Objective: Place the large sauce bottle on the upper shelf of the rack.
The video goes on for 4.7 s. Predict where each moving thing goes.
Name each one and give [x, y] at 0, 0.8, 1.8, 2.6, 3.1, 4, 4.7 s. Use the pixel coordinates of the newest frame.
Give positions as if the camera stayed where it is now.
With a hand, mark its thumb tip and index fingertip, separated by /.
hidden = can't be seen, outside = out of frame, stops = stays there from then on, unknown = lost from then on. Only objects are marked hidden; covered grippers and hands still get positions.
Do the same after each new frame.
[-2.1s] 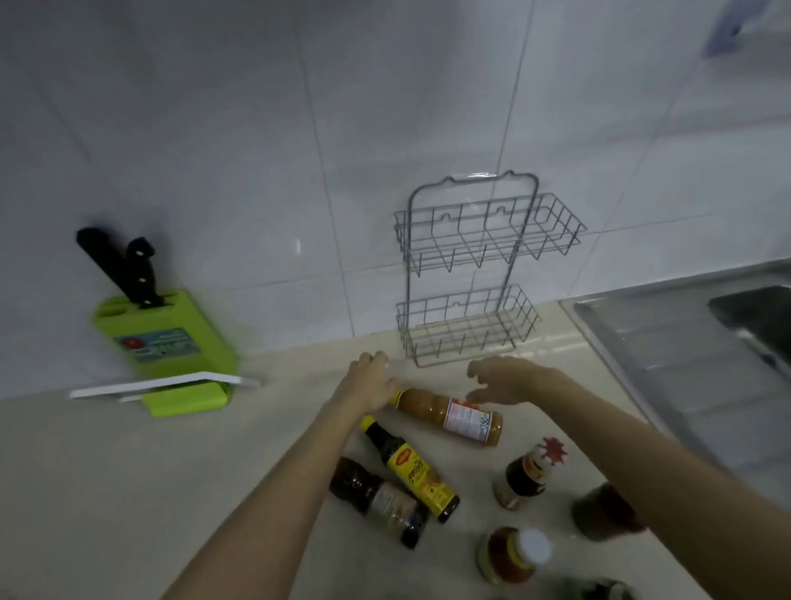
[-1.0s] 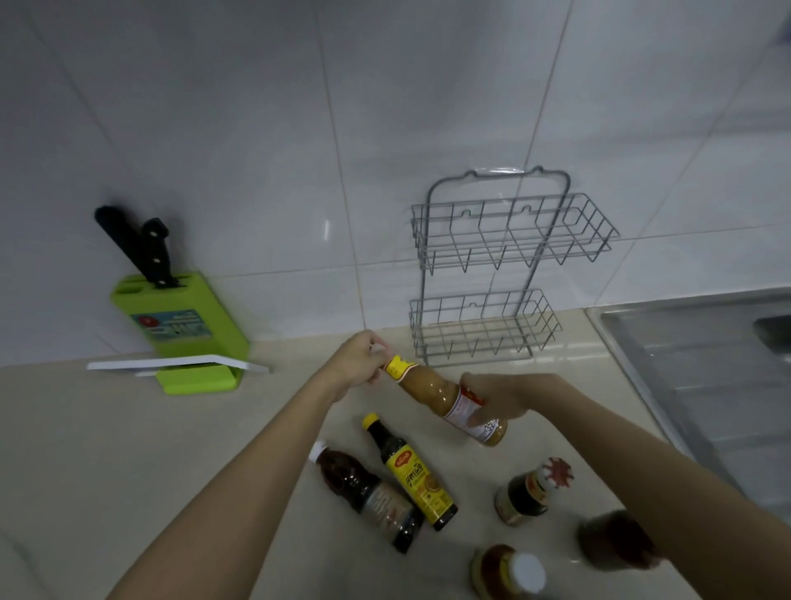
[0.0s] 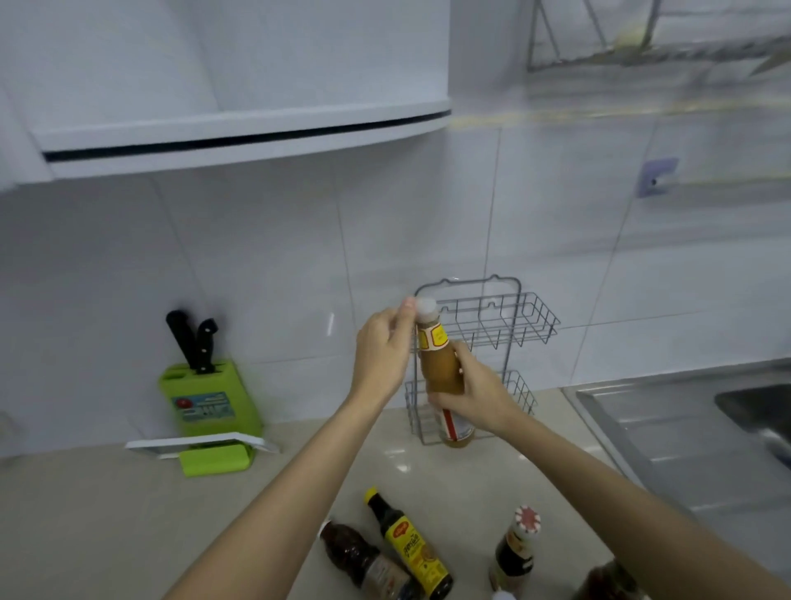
large tan sauce bottle: [442, 374] [446, 297] [422, 286] [425, 290] [426, 291] [425, 291] [422, 299]
left hand: [402, 302]/[418, 322] [390, 313]/[411, 321] [389, 313]/[413, 319] [389, 309]/[417, 316] [390, 309]/[416, 317] [395, 312]/[419, 314] [407, 332]/[416, 335]
right hand: [429, 396]/[439, 347] [421, 292]/[444, 275] [416, 271]/[420, 261] [420, 288]/[421, 272] [421, 307]/[423, 282] [412, 310]/[432, 286] [438, 316]/[448, 290]

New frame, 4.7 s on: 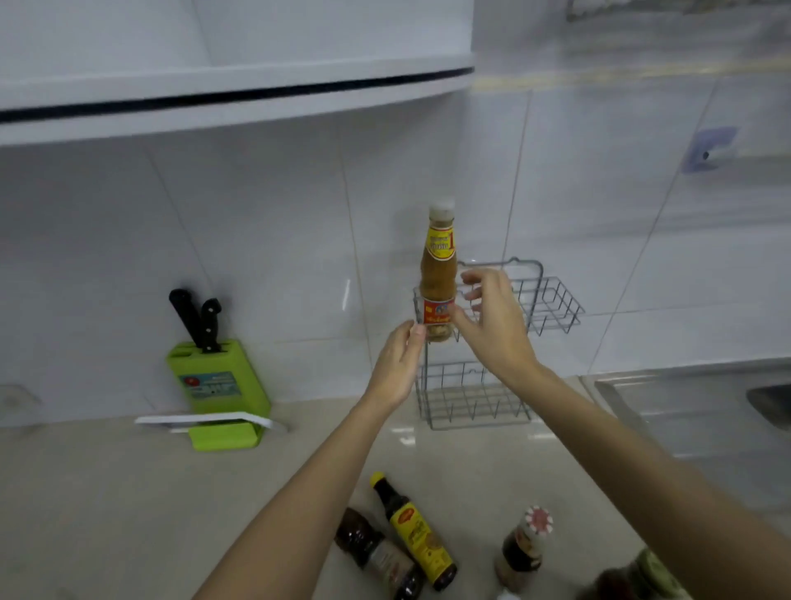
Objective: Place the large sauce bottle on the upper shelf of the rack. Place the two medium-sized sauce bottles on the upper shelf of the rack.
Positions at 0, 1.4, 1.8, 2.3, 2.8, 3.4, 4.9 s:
dark brown bottle with white cap: [377, 553] [374, 547] [364, 506] [380, 529] [384, 454] [488, 296] [484, 269]
Maggi bottle with yellow cap: [415, 531] [415, 535] [416, 499] [421, 495] [445, 411] [554, 278] [509, 283]
left hand: [417, 321]/[427, 323] [348, 493]/[338, 507] [364, 448]/[348, 455] [396, 484]/[383, 467] [418, 377]/[395, 391] [508, 216]/[482, 219] [490, 222]/[479, 214]
right hand: [451, 304]/[463, 276] [382, 514]/[383, 476] [390, 475]/[392, 442] [416, 457]/[419, 437] [436, 373]/[457, 367] [545, 210]/[566, 201] [501, 243]/[508, 230]

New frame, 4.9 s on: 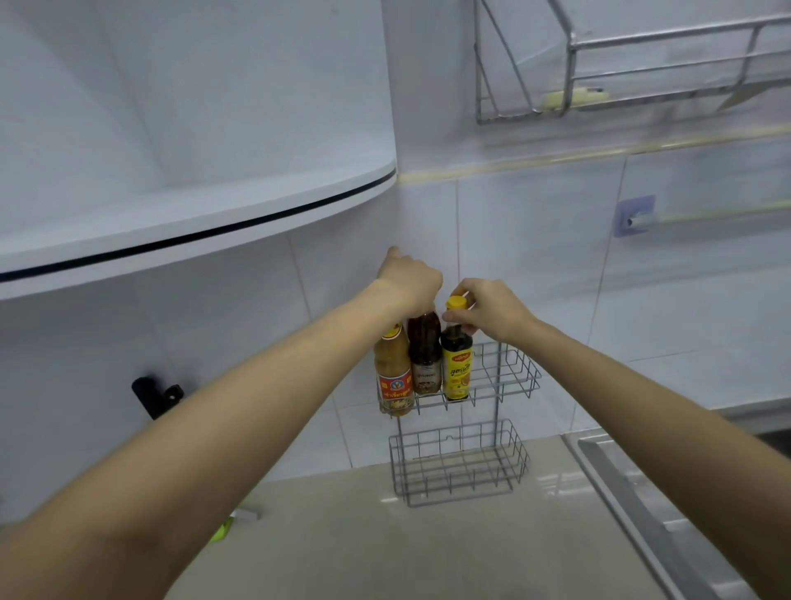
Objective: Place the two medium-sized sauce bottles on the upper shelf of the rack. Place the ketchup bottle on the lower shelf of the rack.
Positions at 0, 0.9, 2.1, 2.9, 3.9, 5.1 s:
left hand: [433, 299]/[425, 290] [430, 316]/[434, 305] [434, 320]/[435, 293] outside outside [557, 501]/[518, 522]
right hand: [447, 317]/[453, 303] [449, 327]/[458, 314] [463, 347]/[476, 318] outside outside [489, 589]/[519, 576]

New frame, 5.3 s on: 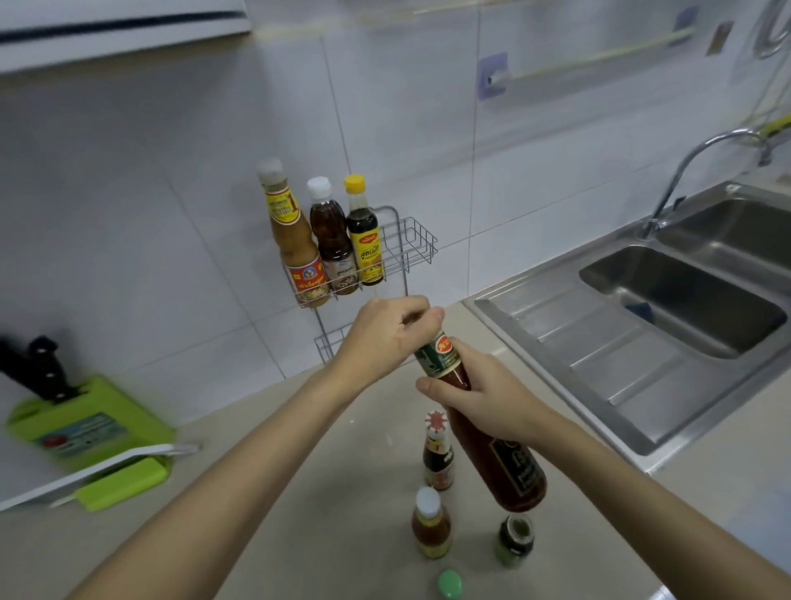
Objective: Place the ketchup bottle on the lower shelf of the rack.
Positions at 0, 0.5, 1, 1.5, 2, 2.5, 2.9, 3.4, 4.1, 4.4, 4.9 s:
ketchup bottle with gold cap: [483, 427] [488, 417] [452, 365] [438, 372] [405, 331] [344, 336] [319, 335] [322, 333] [329, 324] [320, 320] [310, 319]
left hand: [442, 307]/[423, 339] [426, 313]/[414, 350] [392, 277]/[387, 311] [376, 293]/[372, 325] [370, 264]/[361, 285] [340, 317]/[325, 308] [324, 341]/[306, 330] [334, 330]/[316, 326] [333, 306]/[324, 301] [323, 305]/[315, 296] [324, 303]/[313, 291]
right hand: [419, 382]/[431, 370] [430, 404]/[433, 378] [446, 421]/[450, 367] [444, 432]/[447, 376] [413, 366]/[410, 327] [358, 365]/[360, 330] [353, 379]/[326, 336] [346, 384]/[337, 338] [369, 345]/[338, 312] [360, 346]/[335, 310] [358, 350]/[332, 313]

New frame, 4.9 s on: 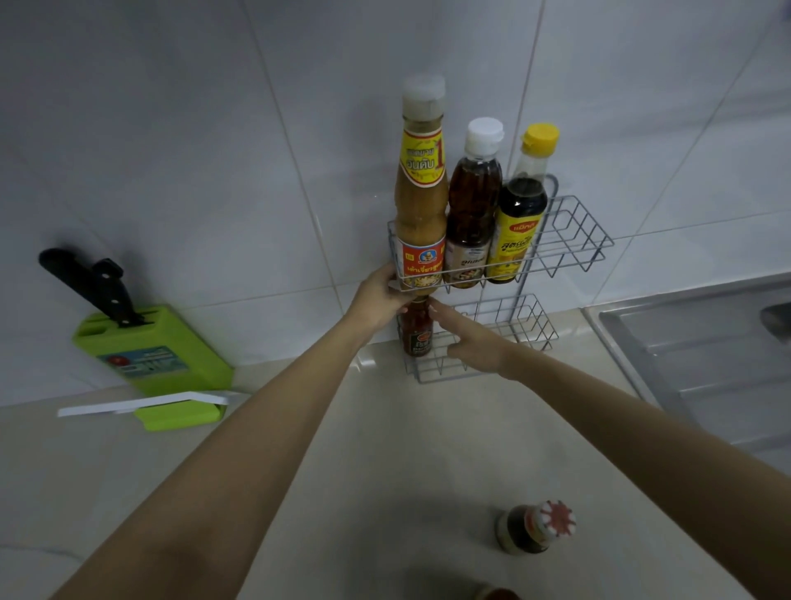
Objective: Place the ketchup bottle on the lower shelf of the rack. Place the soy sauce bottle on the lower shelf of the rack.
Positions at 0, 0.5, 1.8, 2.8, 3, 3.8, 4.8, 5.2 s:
soy sauce bottle with red-and-white cap: [530, 527] [530, 527] [534, 513] [554, 479] [548, 466] [569, 491] [538, 444] [502, 407]
left hand: [426, 288]/[414, 266] [402, 322]/[392, 303] [545, 455]/[548, 433] [546, 338]/[504, 380] [524, 334]/[489, 361] [527, 352]/[494, 392] [521, 332]/[506, 347] [516, 371]/[506, 346]
right hand: [453, 356]/[431, 299] [459, 368]/[445, 332] [536, 510]/[524, 486] [555, 421]/[517, 469] [544, 416]/[513, 461] [548, 425]/[525, 496] [530, 406]/[504, 404] [505, 394]/[491, 374]

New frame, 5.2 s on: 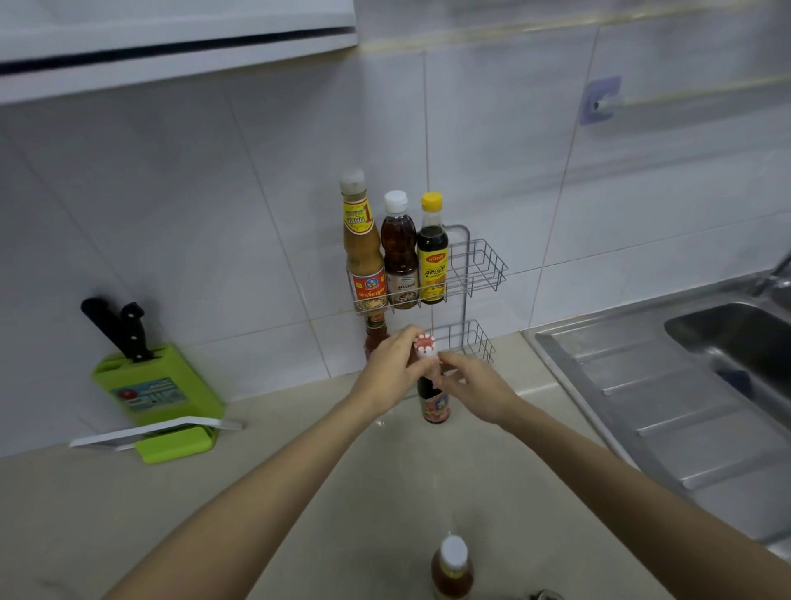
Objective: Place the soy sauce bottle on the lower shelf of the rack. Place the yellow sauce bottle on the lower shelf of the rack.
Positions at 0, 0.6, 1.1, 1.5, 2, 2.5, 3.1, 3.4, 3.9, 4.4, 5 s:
soy sauce bottle with red-and-white cap: [431, 386] [414, 343] [410, 345] [406, 346] [407, 342] [409, 343] [409, 341] [407, 340] [401, 347] stops
yellow-labelled amber sauce bottle with white cap: [452, 572] [452, 572] [452, 572] [452, 572] [452, 572] [452, 572] [452, 572] [452, 572] [452, 572] [452, 572] [458, 511]
left hand: [436, 355]/[430, 340] [416, 336]/[410, 318] [412, 339]/[407, 329] [408, 329]/[406, 322] [407, 318]/[405, 321] [410, 319]/[407, 322] [407, 321]/[406, 324] [400, 325]/[401, 321] [412, 390]/[420, 394] [441, 540]/[466, 521] [445, 450]/[436, 454]
right hand: [433, 376]/[424, 365] [433, 372]/[410, 333] [423, 382]/[404, 340] [420, 373]/[398, 333] [423, 371]/[405, 327] [426, 376]/[413, 321] [422, 371]/[413, 327] [426, 367]/[425, 326] [446, 406]/[429, 366] [489, 561]/[466, 522] [430, 493]/[422, 471]

